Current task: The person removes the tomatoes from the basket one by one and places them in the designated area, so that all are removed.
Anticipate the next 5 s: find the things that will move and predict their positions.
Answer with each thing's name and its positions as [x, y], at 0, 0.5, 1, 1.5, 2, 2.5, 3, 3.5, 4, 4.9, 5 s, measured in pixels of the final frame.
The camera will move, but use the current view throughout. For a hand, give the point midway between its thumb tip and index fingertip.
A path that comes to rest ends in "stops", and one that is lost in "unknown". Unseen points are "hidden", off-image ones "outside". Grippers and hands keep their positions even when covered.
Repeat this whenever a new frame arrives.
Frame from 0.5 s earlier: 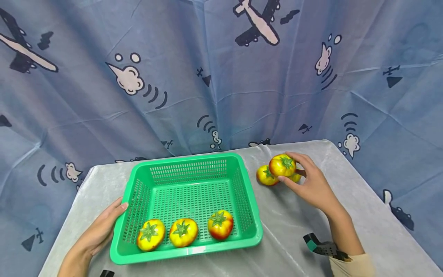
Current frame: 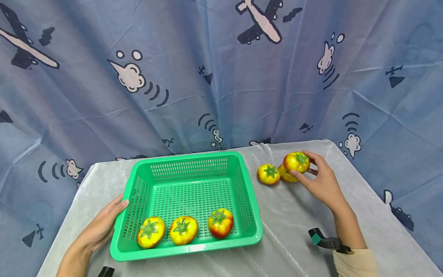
yellow-red tomato: [296, 163] [309, 165] [315, 168] [313, 171] [310, 172] stops
right hand: [304, 162] [316, 162] [323, 164] [320, 168] [316, 170] [314, 171] [315, 170] [315, 166] [305, 161] [249, 168] [245, 168]

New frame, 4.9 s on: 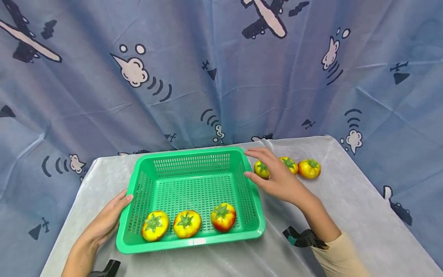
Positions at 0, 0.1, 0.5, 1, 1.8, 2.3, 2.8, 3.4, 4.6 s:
yellow-red tomato: [223, 217] [223, 217] [223, 217] [223, 217] [223, 217] [223, 217] [222, 219] [222, 220] [227, 207]
right hand: [253, 164] [248, 164] [237, 166] [225, 171] [215, 198] [219, 214] [226, 223] [228, 222] [231, 210]

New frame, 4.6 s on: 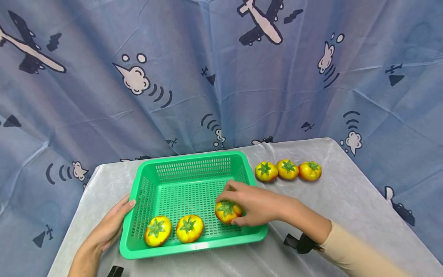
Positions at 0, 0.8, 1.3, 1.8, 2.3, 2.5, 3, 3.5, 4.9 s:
yellow-red tomato: [228, 210] [252, 190] [269, 182] [272, 183] [273, 187] stops
right hand: [232, 212] [255, 191] [274, 181] [276, 181] [276, 186] [276, 188] [277, 190] [277, 189] [281, 183]

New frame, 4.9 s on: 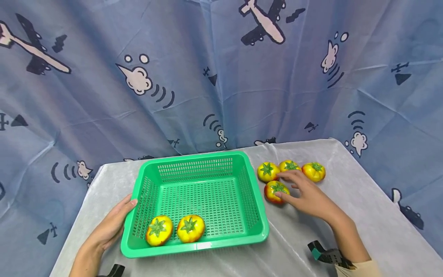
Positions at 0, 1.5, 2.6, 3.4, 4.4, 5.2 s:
right hand: [283, 184] [263, 181] [223, 193] [205, 198] [197, 227] [192, 219]

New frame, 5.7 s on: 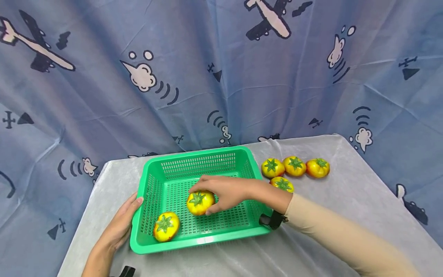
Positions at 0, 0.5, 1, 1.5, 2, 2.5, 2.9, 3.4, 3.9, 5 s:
yellow-red tomato: [201, 202] [211, 197] [227, 191] [240, 188] [255, 184] [275, 182] [284, 179] [295, 176] [302, 176] [304, 179]
right hand: [206, 204] [216, 198] [232, 192] [245, 189] [260, 185] [279, 181] [289, 178] [300, 176] [306, 175] [309, 177]

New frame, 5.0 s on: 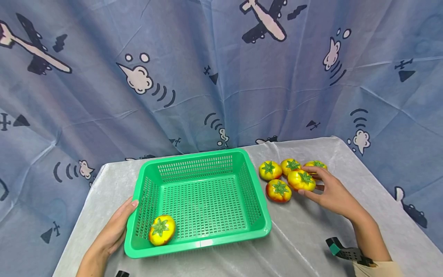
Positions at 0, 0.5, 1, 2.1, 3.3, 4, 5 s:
right hand: [307, 179] [307, 181] [307, 183] [306, 186] [307, 179] [298, 179] [273, 182]

